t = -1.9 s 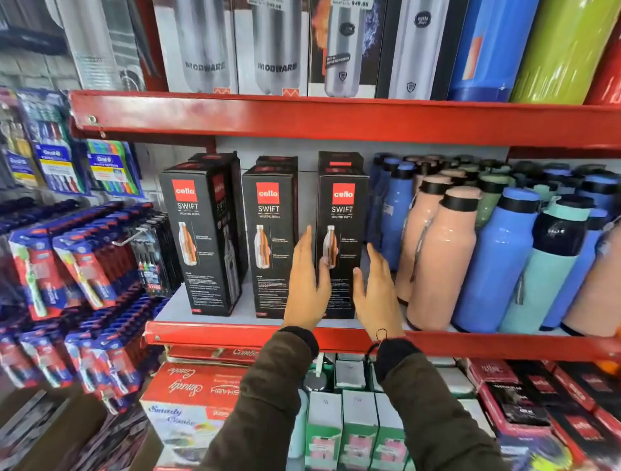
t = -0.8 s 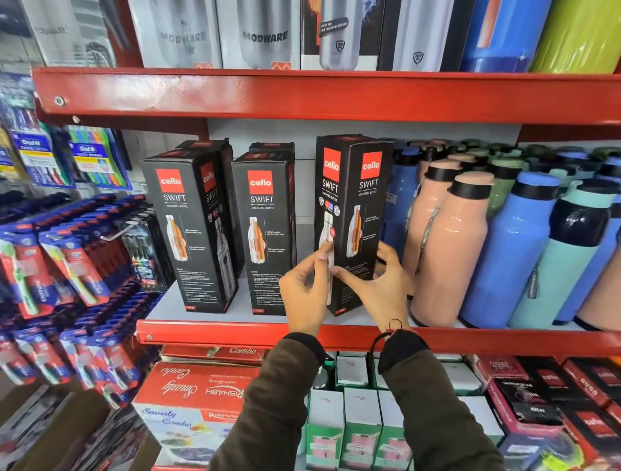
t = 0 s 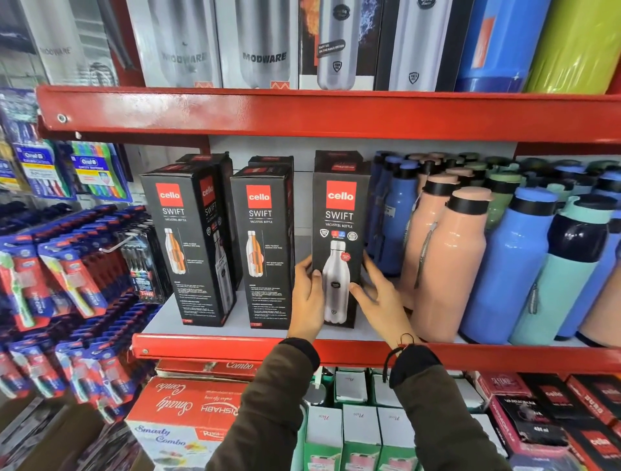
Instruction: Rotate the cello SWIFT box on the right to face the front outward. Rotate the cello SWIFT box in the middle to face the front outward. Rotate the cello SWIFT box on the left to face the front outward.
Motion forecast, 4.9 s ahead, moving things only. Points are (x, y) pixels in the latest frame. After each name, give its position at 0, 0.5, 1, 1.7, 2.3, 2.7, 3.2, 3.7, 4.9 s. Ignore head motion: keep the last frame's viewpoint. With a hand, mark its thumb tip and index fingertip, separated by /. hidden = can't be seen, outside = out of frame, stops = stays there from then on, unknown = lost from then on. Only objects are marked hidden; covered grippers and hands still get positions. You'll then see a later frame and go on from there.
black cello SWIFT bottle box: (264, 247) (264, 247) (264, 247) (269, 242) (274, 239) (265, 239) (267, 245) stops
left hand: (314, 273)/(314, 259) (317, 276)/(314, 260) (301, 270)/(299, 251) (227, 267)/(247, 259) (226, 269)/(235, 252) (234, 269)/(243, 260) (237, 276)/(240, 265) (236, 279)/(239, 266) (124, 264)/(158, 258)
right hand: (351, 287)/(361, 252) (353, 287)/(359, 256) (342, 280)/(348, 275) (277, 291)/(287, 270) (254, 290)/(290, 264) (263, 292)/(294, 252) (276, 290)/(287, 260) (283, 288)/(288, 274) (156, 293)/(198, 258)

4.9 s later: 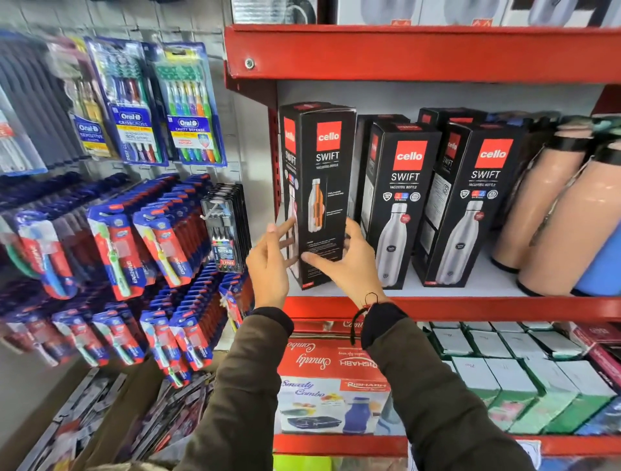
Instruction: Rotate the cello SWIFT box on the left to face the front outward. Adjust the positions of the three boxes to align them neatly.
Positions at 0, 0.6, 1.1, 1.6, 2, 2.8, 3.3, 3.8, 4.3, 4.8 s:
black cello SWIFT bottle box: (397, 204) (397, 204) (397, 204) (397, 204) (397, 204) (397, 204) (397, 204) (394, 208) (399, 211) (405, 213)
black cello SWIFT bottle box: (316, 196) (318, 192) (313, 199) (316, 205) (319, 209) stops
left hand: (269, 227)/(294, 220) (283, 221)/(286, 211) (289, 237)/(293, 222) (293, 238)/(299, 230) (292, 246)/(294, 238) (300, 257)/(293, 245) (383, 246)/(365, 221) (369, 250)/(361, 239) (373, 258)/(366, 249) (399, 270)/(389, 246)
right hand: (303, 254)/(331, 220) (310, 245)/(342, 203) (328, 250)/(336, 213) (330, 244)/(333, 232) (338, 247)/(337, 238) (379, 257)/(378, 241) (409, 249)/(414, 236) (412, 249)/(407, 240) (419, 258)/(412, 249) (459, 261)/(457, 246)

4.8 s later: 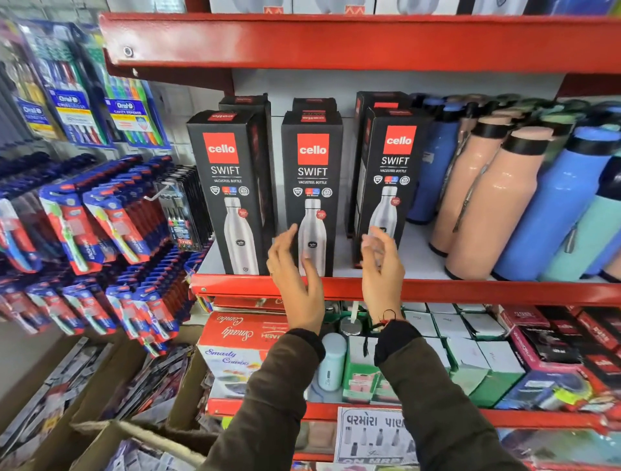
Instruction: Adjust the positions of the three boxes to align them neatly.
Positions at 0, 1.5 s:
left hand: (302, 252)/(294, 229) (363, 239)/(358, 229)
right hand: (367, 245)/(370, 230) (403, 246)/(399, 236)

